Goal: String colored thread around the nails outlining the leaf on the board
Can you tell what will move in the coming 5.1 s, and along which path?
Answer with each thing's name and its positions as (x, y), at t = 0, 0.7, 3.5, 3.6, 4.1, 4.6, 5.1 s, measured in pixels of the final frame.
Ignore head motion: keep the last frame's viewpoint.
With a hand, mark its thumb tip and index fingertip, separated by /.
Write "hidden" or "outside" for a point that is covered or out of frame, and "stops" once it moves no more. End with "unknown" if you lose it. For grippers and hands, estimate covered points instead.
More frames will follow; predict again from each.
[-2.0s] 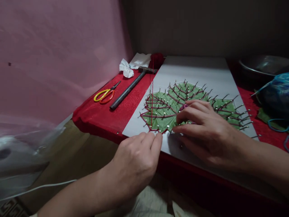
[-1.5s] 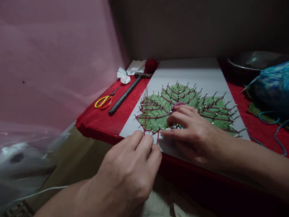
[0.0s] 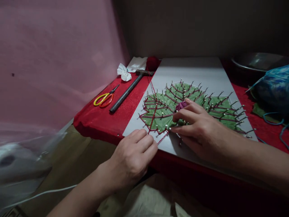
red yarn strand: (154, 113) (153, 111) (154, 110) (153, 112) (156, 110) (160, 97) (159, 91)
left hand: (153, 150)/(153, 155) (155, 149)/(158, 149) (152, 141)/(155, 147) (154, 144)/(159, 146) (164, 156)/(170, 157) (180, 143)/(174, 144) (175, 115)/(176, 118)
right hand: (180, 132)/(180, 140) (172, 151)/(172, 139) (239, 86)/(228, 91) (238, 85)/(226, 92) (211, 124)/(195, 118) (176, 138)/(182, 146) (179, 122)/(179, 129)

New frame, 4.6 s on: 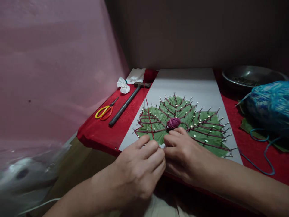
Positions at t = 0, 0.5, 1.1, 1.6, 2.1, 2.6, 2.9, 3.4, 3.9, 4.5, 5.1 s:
red yarn strand: (149, 119) (150, 111) (150, 110) (150, 111) (150, 111) (149, 112) (149, 112) (149, 111) (152, 110) (153, 108) (153, 112)
left hand: (163, 165)/(160, 163) (164, 134)/(166, 136) (162, 131)/(163, 133) (157, 137)/(157, 142) (157, 138)/(157, 142) (155, 139)/(156, 143) (155, 139)/(156, 143) (157, 139)/(156, 144) (175, 138)/(172, 140) (177, 130)/(174, 131) (175, 134)/(173, 133)
right hand: (163, 157)/(169, 164) (169, 139)/(169, 146) (173, 136)/(171, 141) (167, 150)/(171, 152) (165, 153)/(167, 148) (170, 162)/(166, 149) (165, 159)/(164, 146) (166, 161)/(164, 147) (188, 147)/(181, 137) (188, 140)/(180, 140) (192, 141)/(184, 139)

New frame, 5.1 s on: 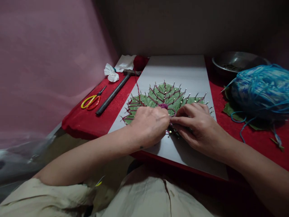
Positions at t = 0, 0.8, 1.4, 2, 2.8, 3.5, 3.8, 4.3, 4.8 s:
left hand: (160, 119)/(159, 119) (158, 127)/(154, 131) (158, 132)/(157, 132) (156, 131)/(156, 131) (155, 131)/(155, 133) (155, 127)/(153, 130) (154, 128)/(152, 132) (154, 130)/(155, 131) (153, 131)/(155, 132)
right hand: (176, 124)/(169, 124) (181, 124)/(173, 122) (178, 124)/(164, 127) (186, 117)/(174, 116) (191, 116)/(180, 116) (188, 118)/(177, 118) (191, 117)/(177, 116) (194, 114)/(183, 112) (195, 112)/(184, 109)

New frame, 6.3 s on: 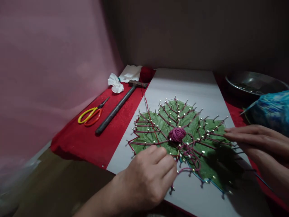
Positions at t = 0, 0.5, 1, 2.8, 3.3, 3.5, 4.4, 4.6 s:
small purple yarn ball: (177, 134) (177, 134) (177, 134) hidden hidden hidden (275, 155) (275, 161)
left hand: (173, 172)/(171, 174) (176, 176)/(168, 179) (174, 174)/(169, 176) (172, 166)/(168, 172) (171, 165)/(168, 171) (168, 163)/(167, 170) (169, 162)/(172, 163) (170, 163)/(171, 164)

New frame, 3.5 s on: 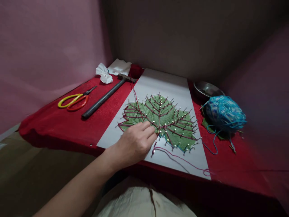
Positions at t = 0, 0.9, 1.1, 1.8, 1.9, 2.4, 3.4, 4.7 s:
small purple yarn ball: hidden (212, 131) (211, 134) (211, 137) (211, 138) stops
red yarn strand: (138, 106) (140, 106) (139, 106) (139, 106) (139, 106) (139, 107) (135, 109) (150, 108)
left hand: (150, 138)/(149, 143) (151, 137)/(153, 139) (151, 138)/(152, 140) (154, 138)/(151, 143) (155, 139)/(151, 143) (153, 136)/(151, 140) (146, 138)/(142, 141) (161, 136)/(163, 139)

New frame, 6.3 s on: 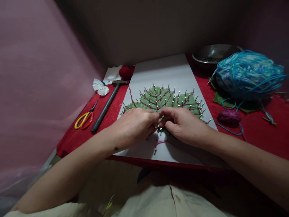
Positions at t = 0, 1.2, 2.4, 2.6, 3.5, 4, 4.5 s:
left hand: (151, 125)/(151, 130) (154, 130)/(156, 129) (152, 129)/(161, 116) (151, 126)/(158, 113) (155, 125)/(153, 129) (158, 128)/(155, 130) (157, 132)/(154, 130)
right hand: (168, 122)/(156, 121) (169, 122)/(157, 122) (158, 126)/(158, 129) (161, 124)/(161, 128) (163, 122)/(160, 124) (163, 122)/(157, 126) (164, 124)/(158, 127)

